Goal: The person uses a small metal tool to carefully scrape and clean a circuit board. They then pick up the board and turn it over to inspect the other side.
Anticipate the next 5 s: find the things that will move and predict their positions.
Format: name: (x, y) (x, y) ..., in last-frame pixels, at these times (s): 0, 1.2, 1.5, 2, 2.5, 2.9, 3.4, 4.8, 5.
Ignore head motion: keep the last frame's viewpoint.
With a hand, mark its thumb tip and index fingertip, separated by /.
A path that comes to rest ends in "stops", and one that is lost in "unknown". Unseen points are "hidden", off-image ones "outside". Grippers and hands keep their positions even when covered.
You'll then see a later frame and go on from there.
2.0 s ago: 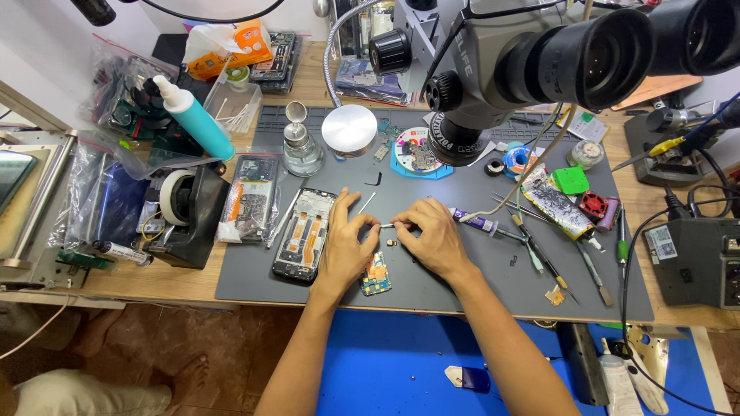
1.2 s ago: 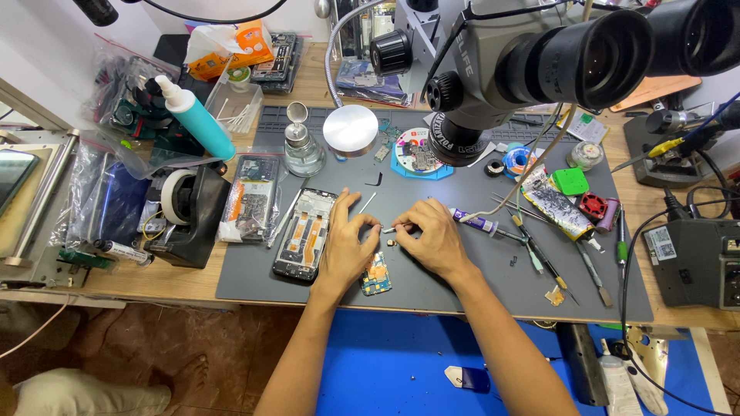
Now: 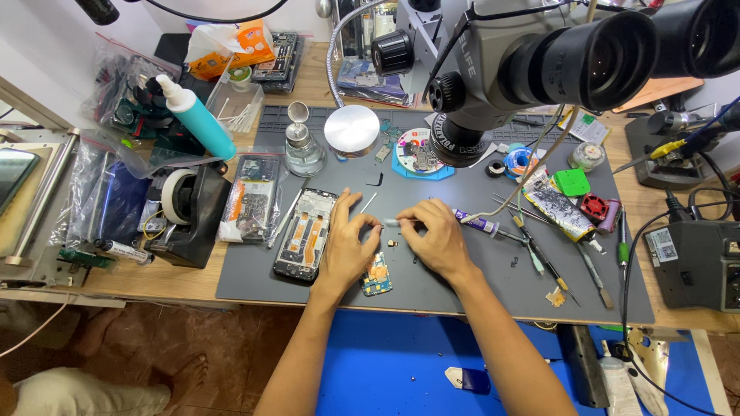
right hand: (403, 221)/(400, 222) (403, 215)/(403, 213) (404, 215)/(403, 213) (405, 216)/(402, 214) (398, 219)/(397, 216) (390, 217)/(392, 217) stops

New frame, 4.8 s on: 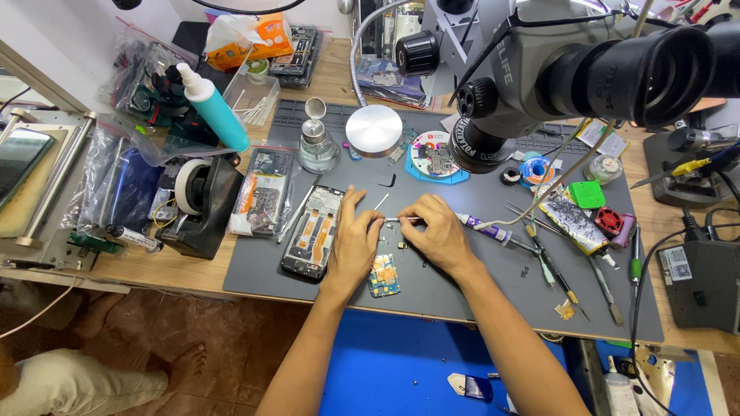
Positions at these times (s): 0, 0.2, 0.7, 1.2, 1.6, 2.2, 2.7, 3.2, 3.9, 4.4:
thin metal scraping tool: (401, 220) (403, 220) (403, 220) (426, 224) (434, 247) (415, 236) stops
left hand: (381, 221)/(381, 219) (381, 221)/(381, 219) (382, 221)/(381, 220) (376, 220)/(380, 218) (403, 253)/(400, 239) (393, 239)/(390, 234) stops
right hand: (402, 219)/(403, 219) (402, 219)/(404, 220) (401, 219)/(403, 221) (429, 225)/(425, 222) (436, 247)/(433, 245) (417, 235)/(418, 234) stops

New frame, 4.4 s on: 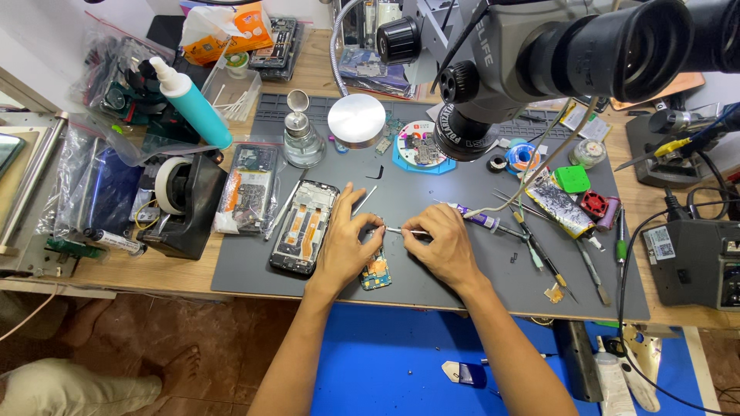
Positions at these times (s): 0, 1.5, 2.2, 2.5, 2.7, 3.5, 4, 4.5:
thin metal scraping tool: (404, 231) (406, 230) (426, 223) (446, 241) (448, 238) (405, 231) (385, 234) (386, 238)
left hand: (382, 230)/(379, 225) (383, 230)/(380, 225) (381, 230)/(381, 225) (368, 219)/(376, 215) (350, 221)/(356, 212) (368, 234)/(368, 232) stops
right hand: (403, 230)/(407, 231) (405, 229)/(408, 231) (427, 224)/(424, 222) (450, 241)/(443, 237) (451, 240)/(445, 233) (409, 234)/(400, 229) (391, 235)/(391, 233) (390, 237)/(391, 238)

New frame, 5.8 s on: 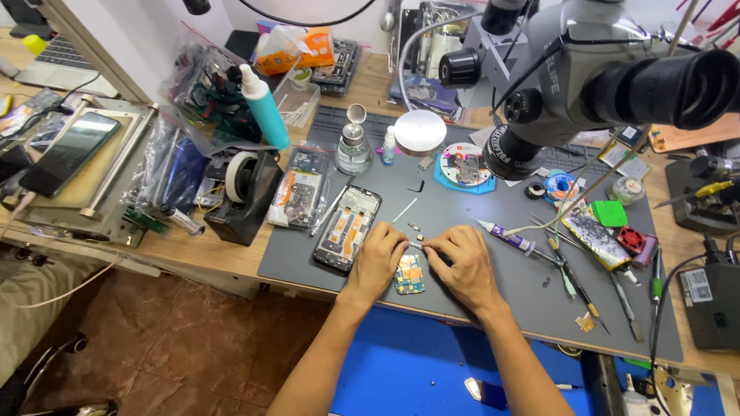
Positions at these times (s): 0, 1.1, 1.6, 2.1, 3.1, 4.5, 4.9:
thin metal scraping tool: (424, 247) (459, 241) (477, 246) (466, 252) (441, 246) (427, 248) (427, 249)
right hand: (427, 248)/(427, 248) (460, 243)/(457, 241) (479, 248)/(476, 247) (467, 254)/(466, 252) (441, 249)/(440, 245) (430, 246)/(431, 248) (429, 247)/(433, 250)

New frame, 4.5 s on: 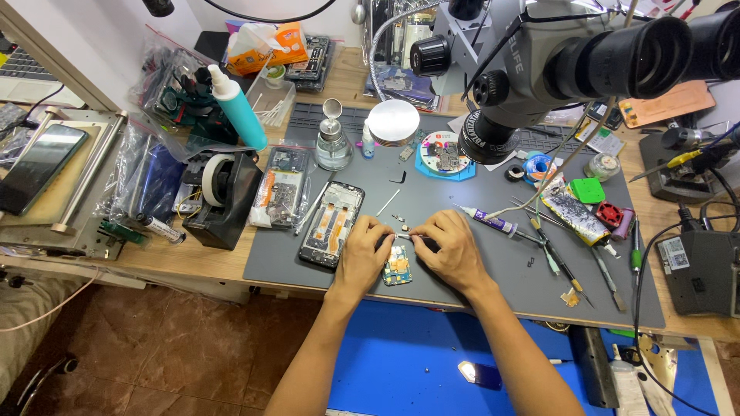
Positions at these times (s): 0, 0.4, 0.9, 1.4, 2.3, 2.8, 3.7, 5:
thin metal scraping tool: (412, 237) (412, 238) (411, 236) (410, 239) (412, 237) (412, 240) (427, 223) (425, 231)
left hand: (393, 237)/(392, 236) (393, 236)/(392, 235) (393, 236)/(392, 235) (393, 237)/(392, 236) (393, 237)/(393, 235) (393, 236)/(393, 235) (392, 236)/(392, 235) (405, 229)/(405, 226)
right hand: (415, 235)/(416, 237) (414, 236)/(417, 239) (415, 234)/(417, 236) (413, 237)/(414, 239) (414, 236)/(416, 237) (413, 237)/(418, 241) (429, 224)/(425, 223) (425, 231)/(425, 231)

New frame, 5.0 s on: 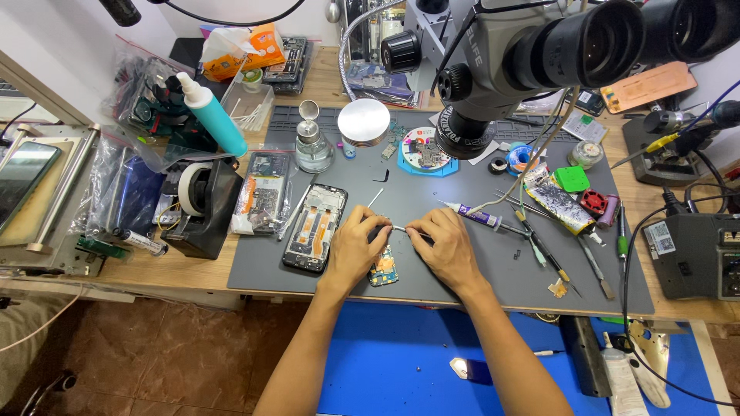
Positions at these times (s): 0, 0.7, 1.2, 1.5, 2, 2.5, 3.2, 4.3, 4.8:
thin metal scraping tool: (408, 230) (413, 228) (417, 218) (419, 214) (420, 217) (429, 217) (409, 220) (403, 218) (414, 230)
left hand: (389, 228)/(389, 226) (389, 229)/(388, 226) (387, 234)/(385, 228) (387, 233)/(385, 228) (362, 220)/(367, 213) (366, 221)/(369, 214) (385, 218)/(386, 216) (385, 218)/(385, 218) (370, 209)/(380, 201)
right hand: (408, 230)/(409, 230) (413, 227)/(412, 227) (415, 218)/(412, 215) (419, 215)/(412, 209) (422, 219)/(418, 217) (429, 219)/(424, 215) (407, 221)/(408, 218) (401, 218)/(402, 217) (415, 231)/(411, 227)

